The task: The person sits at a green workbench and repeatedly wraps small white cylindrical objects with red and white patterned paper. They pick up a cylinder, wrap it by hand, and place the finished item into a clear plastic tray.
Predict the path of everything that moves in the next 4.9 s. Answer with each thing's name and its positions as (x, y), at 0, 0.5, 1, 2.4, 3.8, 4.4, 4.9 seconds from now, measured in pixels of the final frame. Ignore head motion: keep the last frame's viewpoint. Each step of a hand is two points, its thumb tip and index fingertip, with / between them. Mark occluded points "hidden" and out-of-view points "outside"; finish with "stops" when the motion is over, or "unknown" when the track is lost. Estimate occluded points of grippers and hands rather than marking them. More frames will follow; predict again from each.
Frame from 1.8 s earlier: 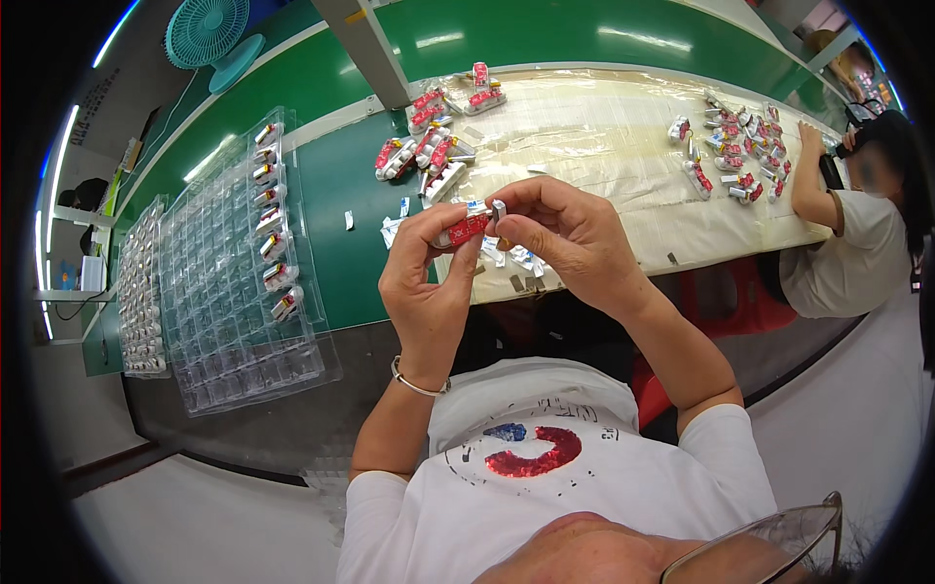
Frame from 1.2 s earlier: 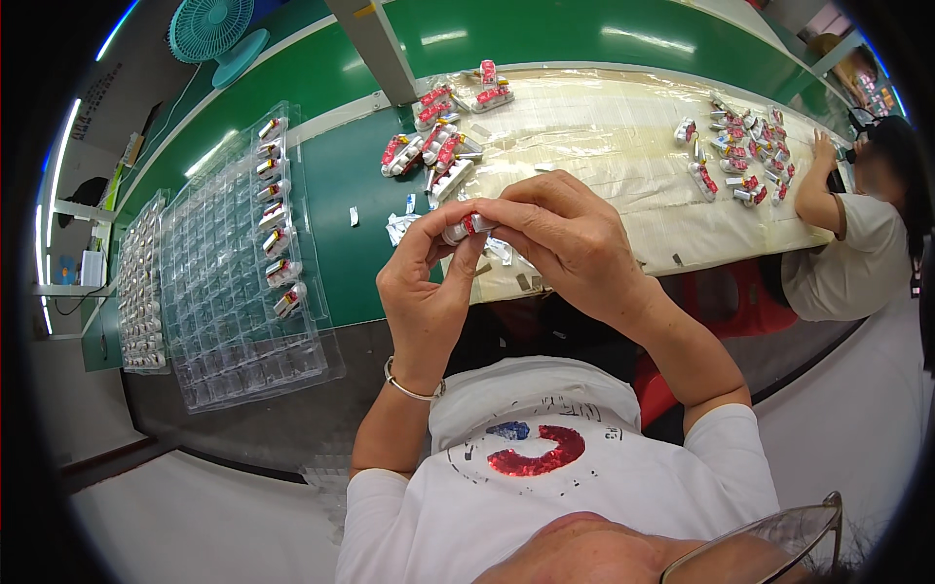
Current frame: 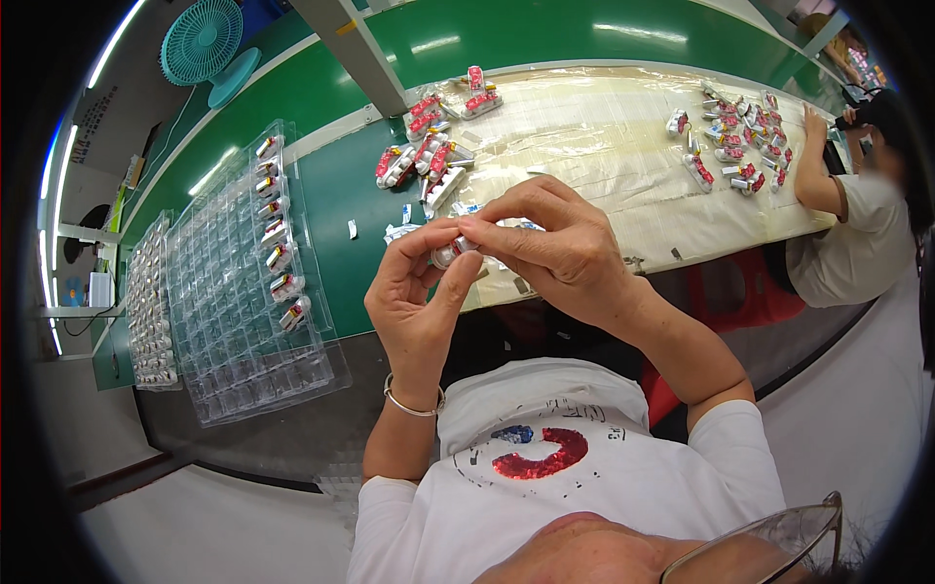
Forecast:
white module with red circuit board and battery: (454, 251) (464, 254) (464, 256) (472, 240) (402, 278) (299, 340) (301, 342)
left hand: (471, 260)/(452, 231) (481, 269)/(454, 242) (478, 272)/(456, 247) (462, 266)/(439, 238) (430, 291)/(417, 264) (297, 354)/(293, 338) (298, 353)/(295, 337)
right hand: (493, 250)/(467, 230) (497, 249)/(471, 233) (499, 250)/(473, 231) (490, 260)/(474, 199) (447, 265)/(435, 230) (513, 172)/(505, 161) (467, 183)/(456, 171)

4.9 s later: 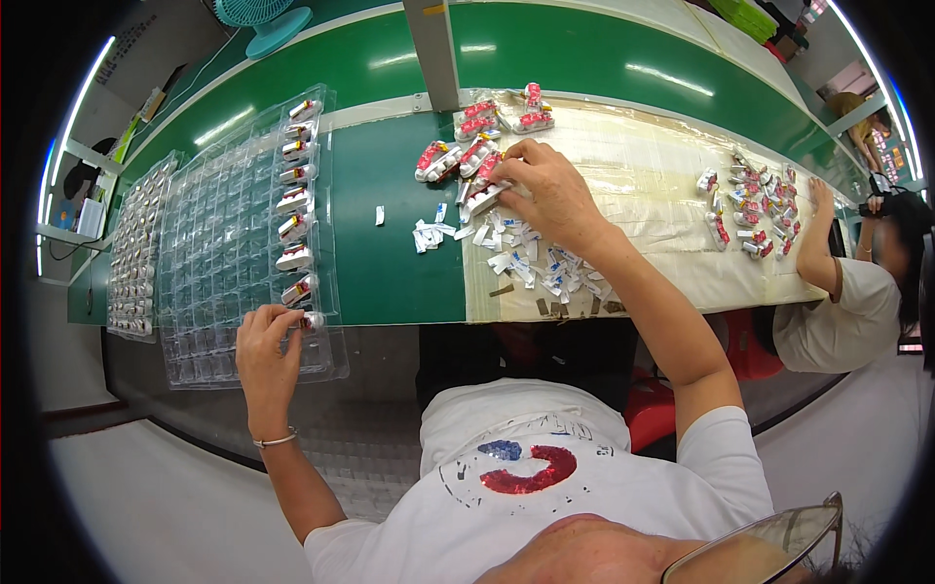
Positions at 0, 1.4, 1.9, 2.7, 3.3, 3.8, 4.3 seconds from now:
white module with red circuit board and battery: (486, 197) (507, 270) (509, 277) (515, 275) (517, 273) (521, 262) (509, 241)
left hand: (294, 332)/(295, 315) (509, 241)/(523, 247) (517, 257)/(523, 259) (518, 256)/(525, 258) (515, 257)/(523, 257) (523, 244)/(531, 238) (515, 258)/(507, 223)
right hand: (505, 195)/(498, 180) (544, 256)/(534, 240) (550, 268)/(555, 260) (560, 235)/(562, 229) (565, 225)/(564, 221) (556, 234)/(536, 225) (566, 240)/(548, 220)

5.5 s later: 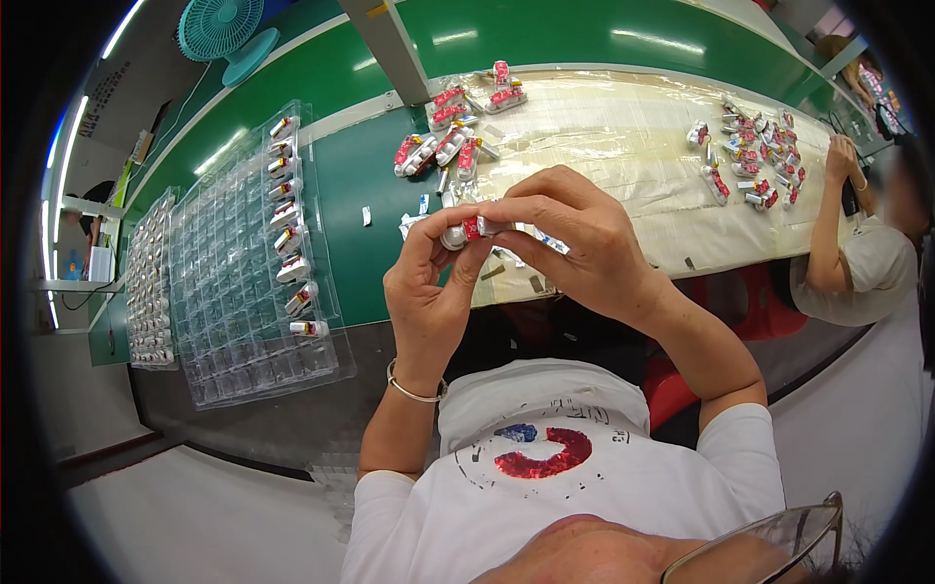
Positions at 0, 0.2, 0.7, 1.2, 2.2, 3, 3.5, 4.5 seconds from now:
white module with red circuit board and battery: (466, 232) (471, 236) (475, 241) (482, 242) (504, 252) (373, 252) (273, 371) (289, 374)
white module with red circuit board and battery: (466, 158) (466, 158) (466, 158) (466, 158) (466, 158) (466, 158) (502, 146) (522, 248)
left hand: (485, 244)/(471, 213) (485, 249)/(473, 214) (488, 253)/(477, 217) (490, 255)/(482, 217) (494, 270)/(485, 234) (374, 266)/(365, 243) (270, 373)/(268, 357) (509, 221)/(517, 206)
right hand: (504, 242)/(489, 211) (503, 244)/(486, 218) (506, 252)/(491, 225) (518, 250)/(497, 230) (509, 269)/(504, 234) (493, 178)/(489, 151) (511, 144)/(510, 131) (541, 219)/(540, 203)

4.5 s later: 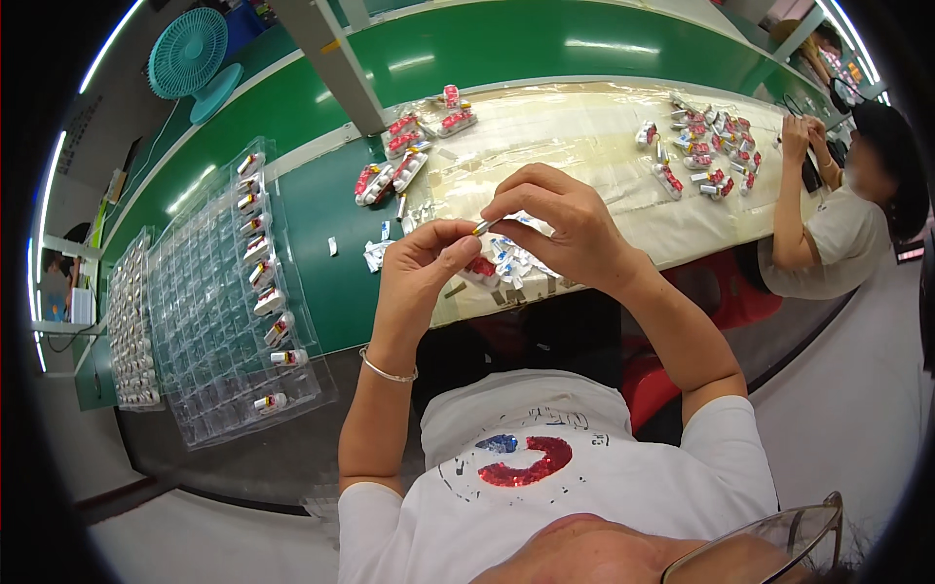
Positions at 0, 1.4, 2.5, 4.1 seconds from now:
white module with red circuit board and battery: (479, 263) (458, 261) (461, 257) (431, 252)
left hand: (466, 238)/(473, 223) (442, 236)/(449, 232) (438, 235)/(450, 214) (437, 263)/(414, 231)
right hand: (495, 233)/(492, 218) (487, 244)/(493, 238) (480, 220)/(461, 204) (477, 259)/(452, 231)

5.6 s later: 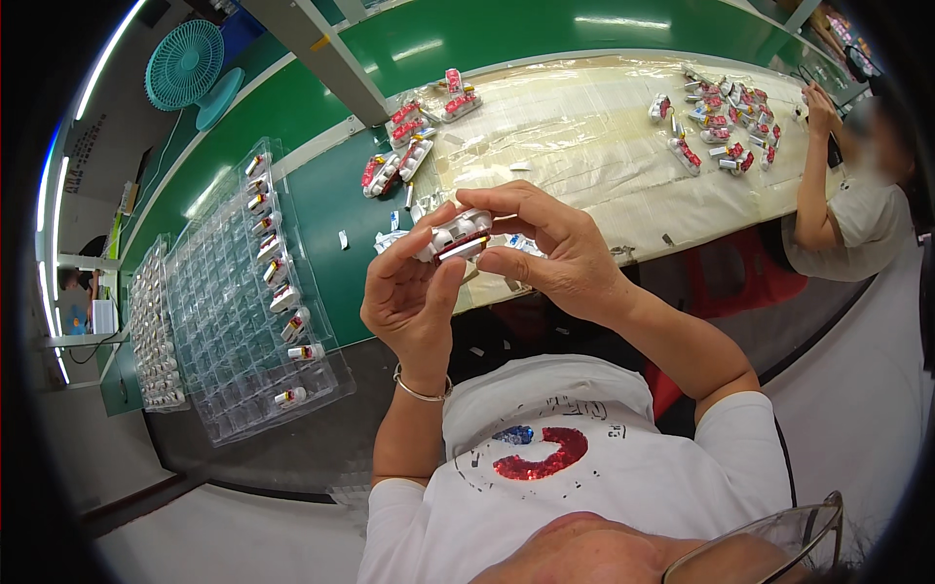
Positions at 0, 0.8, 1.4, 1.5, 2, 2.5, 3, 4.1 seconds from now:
white module with red circuit board and battery: (460, 237) (443, 228) (482, 222) (485, 224) (498, 218) (513, 206) (516, 214) (430, 266)
left hand: (457, 262)/(420, 230) (402, 237)/(413, 219) (458, 227)/(459, 204) (460, 227)/(465, 204) (484, 214)/(487, 195) (494, 202)/(500, 180) (501, 227)/(490, 198) (430, 288)/(411, 261)
right hand: (484, 264)/(464, 199) (473, 208)/(451, 209) (519, 235)/(502, 212) (536, 258)/(525, 236) (568, 269)/(558, 256) (569, 261)/(560, 248) (553, 232)/(542, 198) (493, 245)/(473, 214)

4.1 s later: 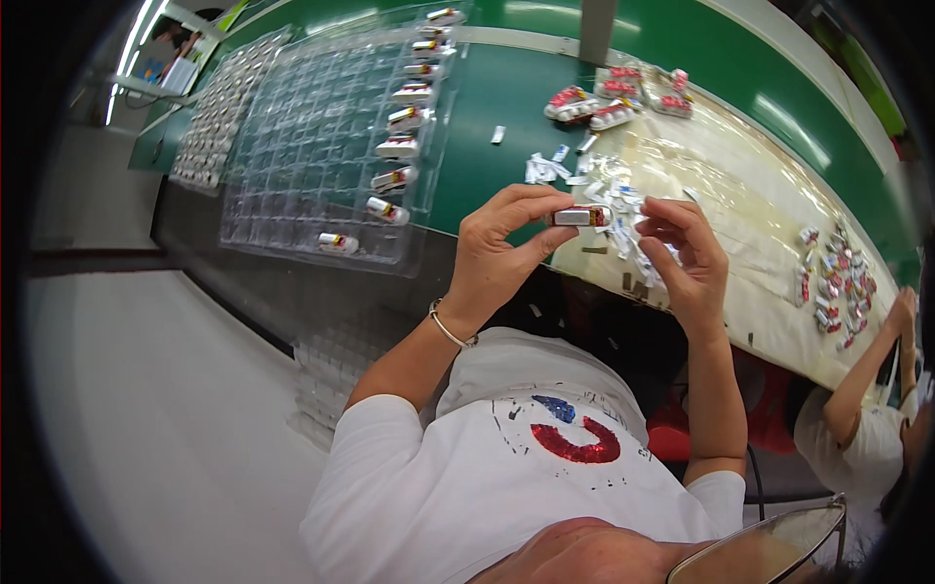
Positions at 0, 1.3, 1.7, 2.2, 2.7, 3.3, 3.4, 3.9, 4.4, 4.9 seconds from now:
white module with red circuit board and battery: (580, 218) (347, 213) stops
white module with red circuit board and battery: (614, 115) (608, 118) (623, 175) (626, 208) (631, 236) (636, 241) (637, 241) (639, 239) (629, 221) (643, 222)
left hand: (568, 236)/(570, 202) (467, 216)/(478, 193) (614, 165)/(628, 163) (636, 205)/(644, 194) (636, 213)/(642, 218) (640, 221)/(645, 229) (641, 222)/(645, 231) (643, 217)/(645, 225) (623, 204)/(634, 207) (646, 229)/(647, 197)
right hand: (644, 242)/(647, 204) (620, 124)/(610, 101) (632, 185)/(631, 147) (674, 219)/(670, 198) (671, 228)/(673, 214) (665, 234)/(673, 233) (666, 236)/(676, 232) (668, 237)/(685, 239) (705, 229)/(698, 219) (695, 227)/(681, 200)

